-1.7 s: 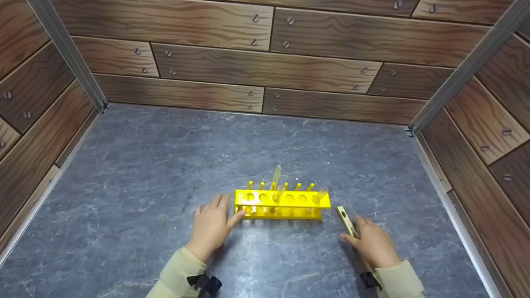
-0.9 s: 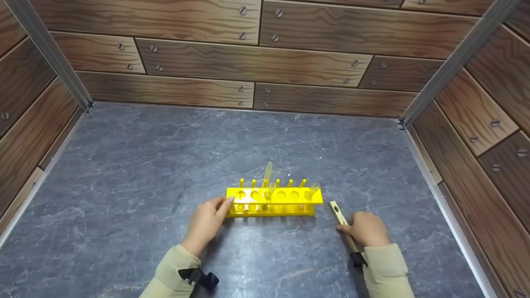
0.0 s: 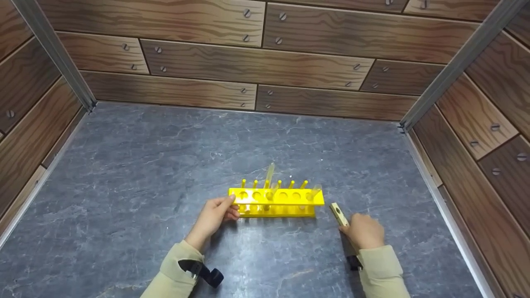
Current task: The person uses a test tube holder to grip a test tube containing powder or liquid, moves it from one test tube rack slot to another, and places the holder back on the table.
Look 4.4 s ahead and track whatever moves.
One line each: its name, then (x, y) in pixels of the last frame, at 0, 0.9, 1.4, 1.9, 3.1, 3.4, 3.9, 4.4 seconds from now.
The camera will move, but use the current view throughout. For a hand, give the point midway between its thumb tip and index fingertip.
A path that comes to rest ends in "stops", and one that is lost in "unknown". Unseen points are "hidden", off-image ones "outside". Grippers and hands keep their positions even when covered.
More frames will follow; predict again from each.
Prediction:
wooden test tube holder: (342, 219) (344, 214) (345, 208) (349, 207) (353, 198) (353, 196) (353, 194) (352, 192)
right hand: (351, 233) (351, 228) (352, 219) (355, 217) (361, 210) (360, 209) (361, 206) (360, 205)

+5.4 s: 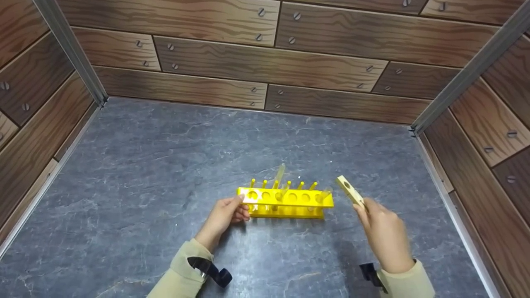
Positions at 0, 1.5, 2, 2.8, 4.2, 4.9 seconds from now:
wooden test tube holder: (353, 193) (340, 193) (334, 192) (323, 191) (307, 189) (297, 191)
right hand: (361, 209) (348, 209) (344, 206) (333, 206) (320, 208) (311, 209)

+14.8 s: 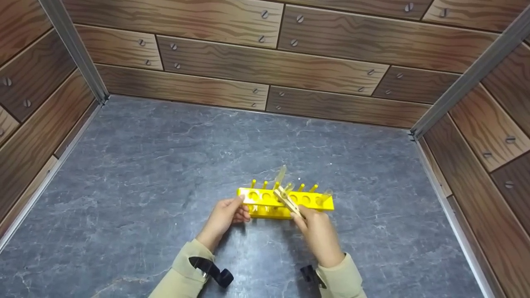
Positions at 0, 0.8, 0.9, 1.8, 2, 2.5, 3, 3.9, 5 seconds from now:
wooden test tube holder: (288, 201) (291, 199) (291, 199) (294, 199) (295, 198) (297, 198) (299, 198) (304, 200) (311, 199)
clear test tube with brown contents: (284, 194) (286, 192) (286, 193) (289, 192) (290, 192) (293, 192) (296, 190) (301, 192) (309, 192)
right hand: (299, 219) (303, 216) (303, 216) (307, 216) (308, 217) (310, 217) (311, 216) (315, 216) (321, 215)

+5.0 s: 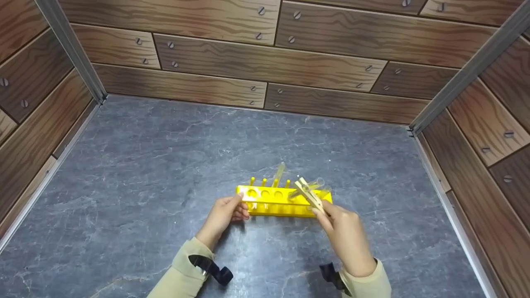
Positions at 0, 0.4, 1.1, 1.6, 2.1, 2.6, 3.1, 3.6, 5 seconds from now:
wooden test tube holder: (310, 195) (310, 195) (307, 196) (306, 196) (303, 197) (302, 198) stops
clear test tube with brown contents: (307, 189) (307, 188) (305, 189) (303, 190) (301, 190) (298, 192) stops
right hand: (320, 212) (319, 212) (318, 211) (317, 213) (316, 215) stops

